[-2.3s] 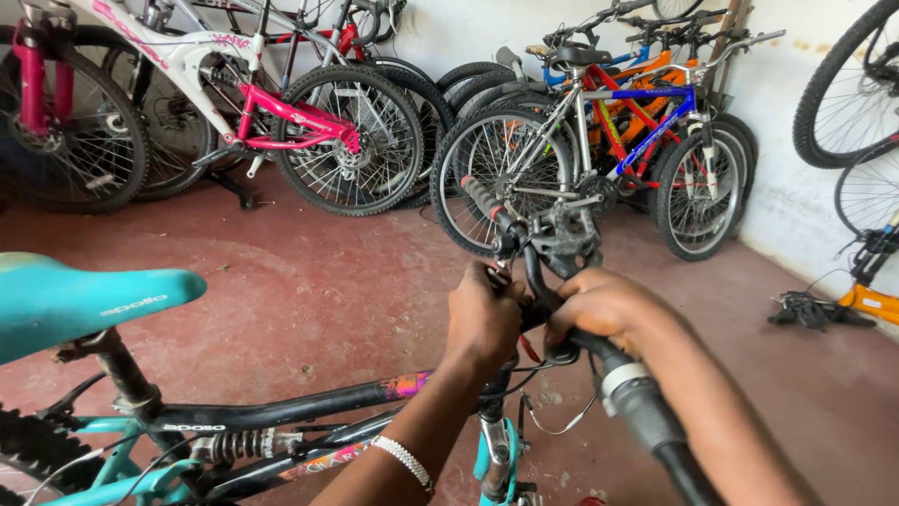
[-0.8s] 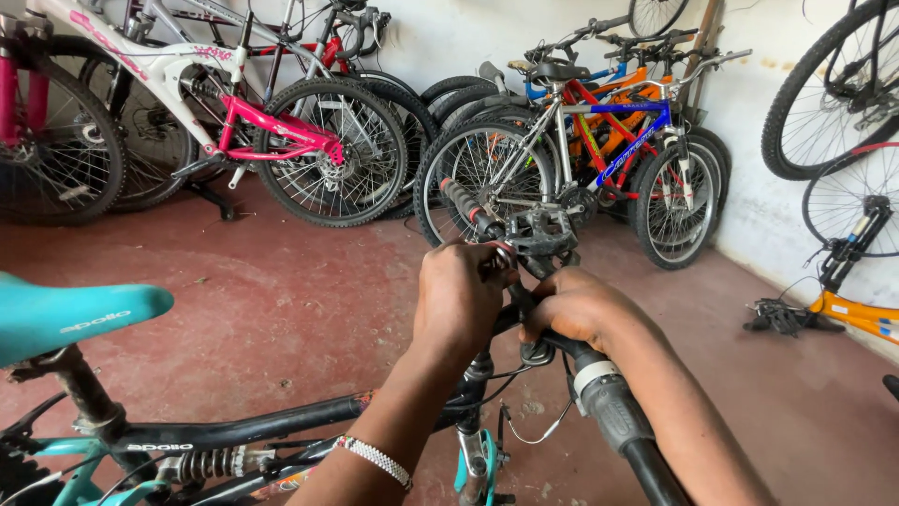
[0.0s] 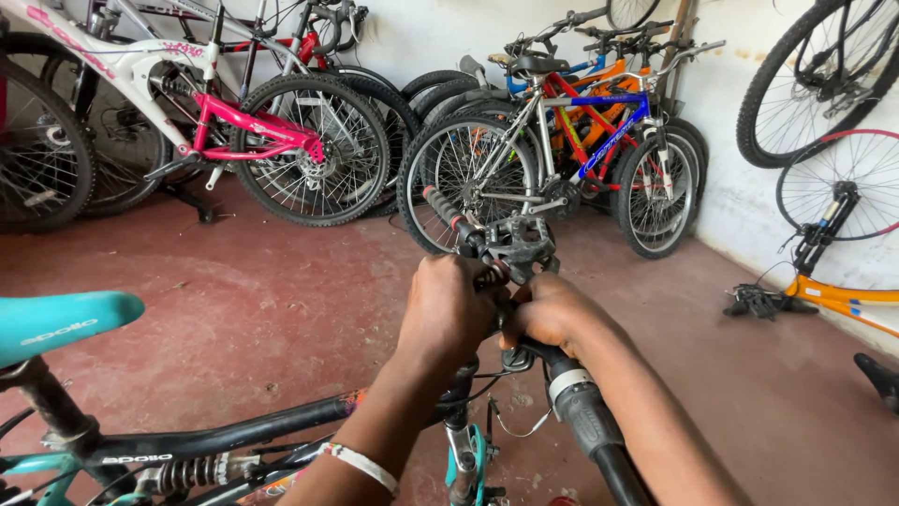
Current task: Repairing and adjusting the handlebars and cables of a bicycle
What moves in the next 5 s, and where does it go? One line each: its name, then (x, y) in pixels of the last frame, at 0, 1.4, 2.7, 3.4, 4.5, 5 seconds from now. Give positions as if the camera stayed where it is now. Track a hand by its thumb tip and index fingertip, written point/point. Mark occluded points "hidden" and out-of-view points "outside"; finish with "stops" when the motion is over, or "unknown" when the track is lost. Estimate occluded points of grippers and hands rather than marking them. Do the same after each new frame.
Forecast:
red folding hex key set: (494, 277) (454, 306) (481, 279) (498, 249) (510, 292) (502, 320)
left hand: (485, 302)/(486, 295) (475, 280)/(458, 303) (506, 268)/(490, 292) (470, 300)/(506, 289) (502, 316)/(492, 291) (454, 297)/(473, 289)
right hand: (515, 342)/(507, 327) (506, 349)/(509, 328) (508, 342)/(509, 329) (498, 351)/(501, 323) (510, 309)/(501, 308) (511, 329)/(501, 318)

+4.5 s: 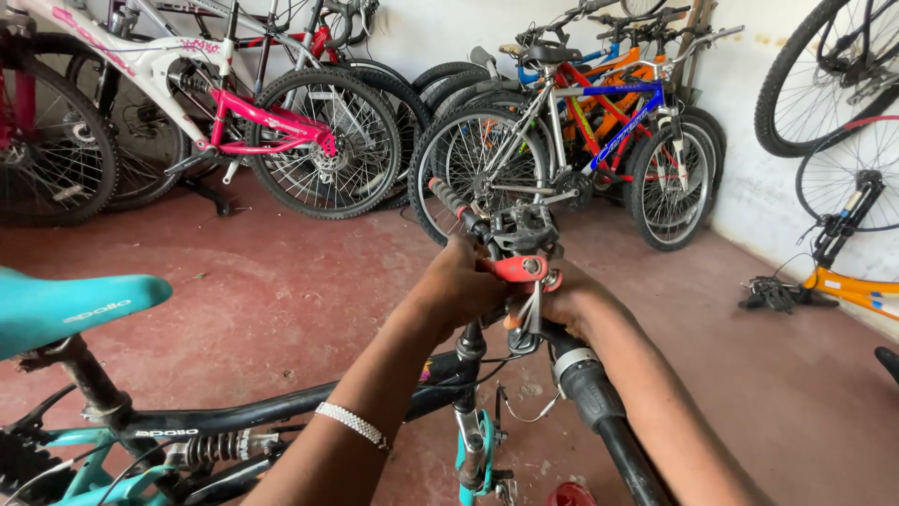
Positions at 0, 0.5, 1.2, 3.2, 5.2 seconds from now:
red folding hex key set: (517, 270) (510, 297) (483, 308) hidden hidden
left hand: (509, 293)/(500, 269) (462, 275)/(481, 267) (466, 276)/(482, 292) unknown
right hand: (517, 288)/(508, 288) (518, 306)/(508, 297) (506, 289)/(479, 269) (583, 377)/(579, 299) (522, 337)/(544, 335)

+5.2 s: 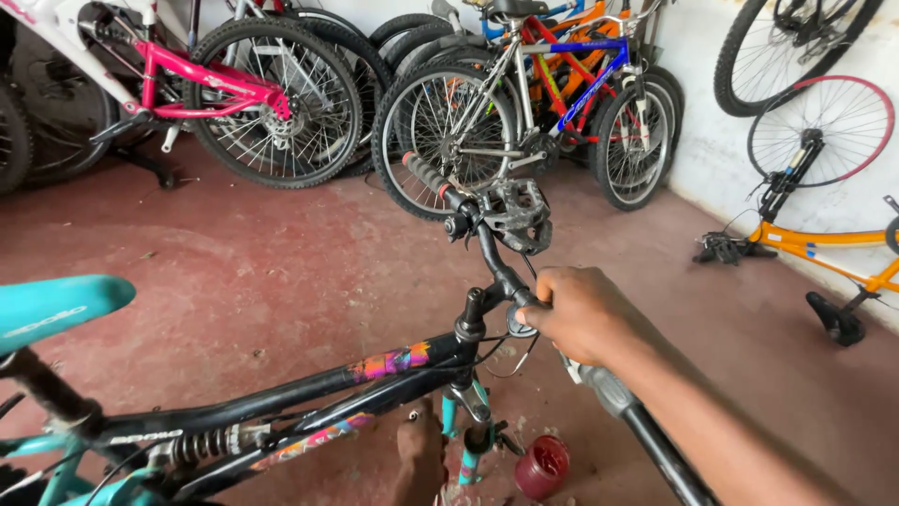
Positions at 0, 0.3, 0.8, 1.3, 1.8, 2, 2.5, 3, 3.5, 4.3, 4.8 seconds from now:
red folding hex key set: hidden (455, 449) (439, 337) (454, 275) (447, 270) (431, 252) (428, 255) (445, 259) (453, 260) (458, 270) (472, 279)
black and teal bicycle: (288, 401) (276, 420) (257, 416) (264, 406) stops
left hand: (452, 470)/(456, 485) (470, 402)/(477, 406) (471, 296)/(475, 306) (427, 226)/(456, 232) (435, 222)/(455, 211) (443, 221)/(453, 199) (390, 201)/(414, 209) (424, 220)/(458, 217) (425, 222)/(441, 223) (425, 219)/(444, 215) (437, 211)/(466, 213)
right hand: (528, 320)/(549, 317) (535, 325)/(563, 323) (541, 289)/(535, 290) (481, 265)/(479, 258) (451, 262)/(453, 253) (462, 234)/(458, 236) (460, 221)/(457, 286) (447, 242)/(447, 253) (464, 257)/(468, 270) (468, 259)/(473, 284) (477, 253)/(479, 290)

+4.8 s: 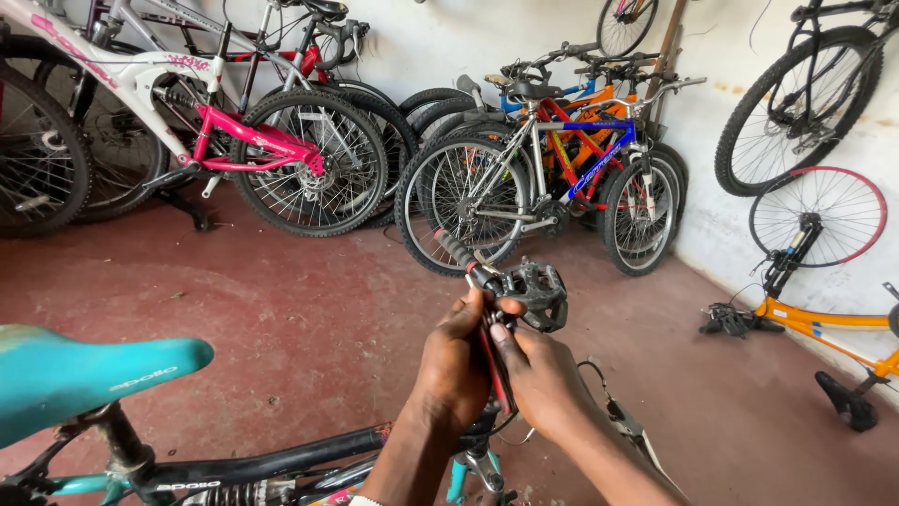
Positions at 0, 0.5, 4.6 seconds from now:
red folding hex key set: (496, 354) (513, 333) (547, 329)
left hand: (469, 294)/(494, 296) (492, 295)/(503, 305) outside
right hand: (501, 332)/(501, 363) (510, 341)/(510, 345) (537, 341)/(532, 333)

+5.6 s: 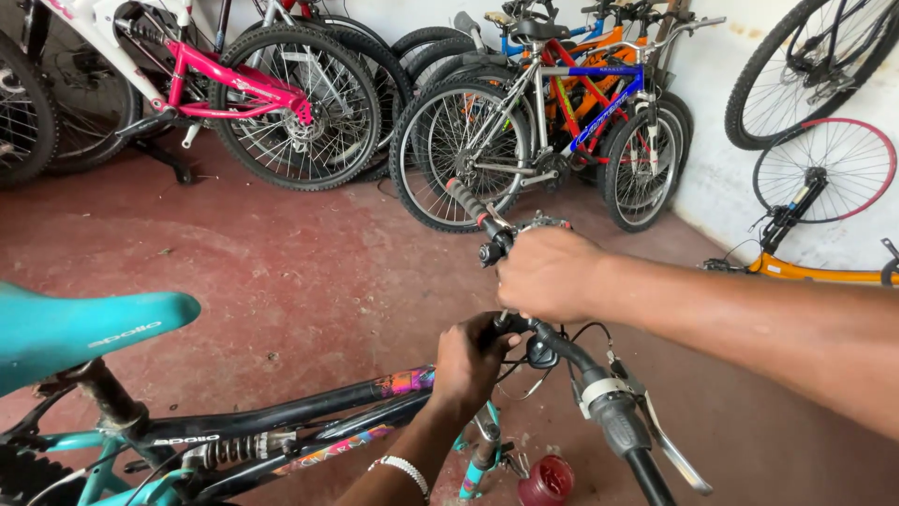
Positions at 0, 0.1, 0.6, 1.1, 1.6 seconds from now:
red folding hex key set: (511, 302) (516, 298) (537, 316) (537, 322) (530, 303)
left hand: (521, 340)/(512, 326) (520, 339)/(514, 324) (523, 339)/(514, 327) (525, 345)/(521, 330) (548, 335)/(532, 341)
right hand: (523, 306)/(531, 294) (522, 314)/(531, 302) (504, 282)/(508, 309) (509, 271)/(518, 300) (539, 302)/(530, 312)

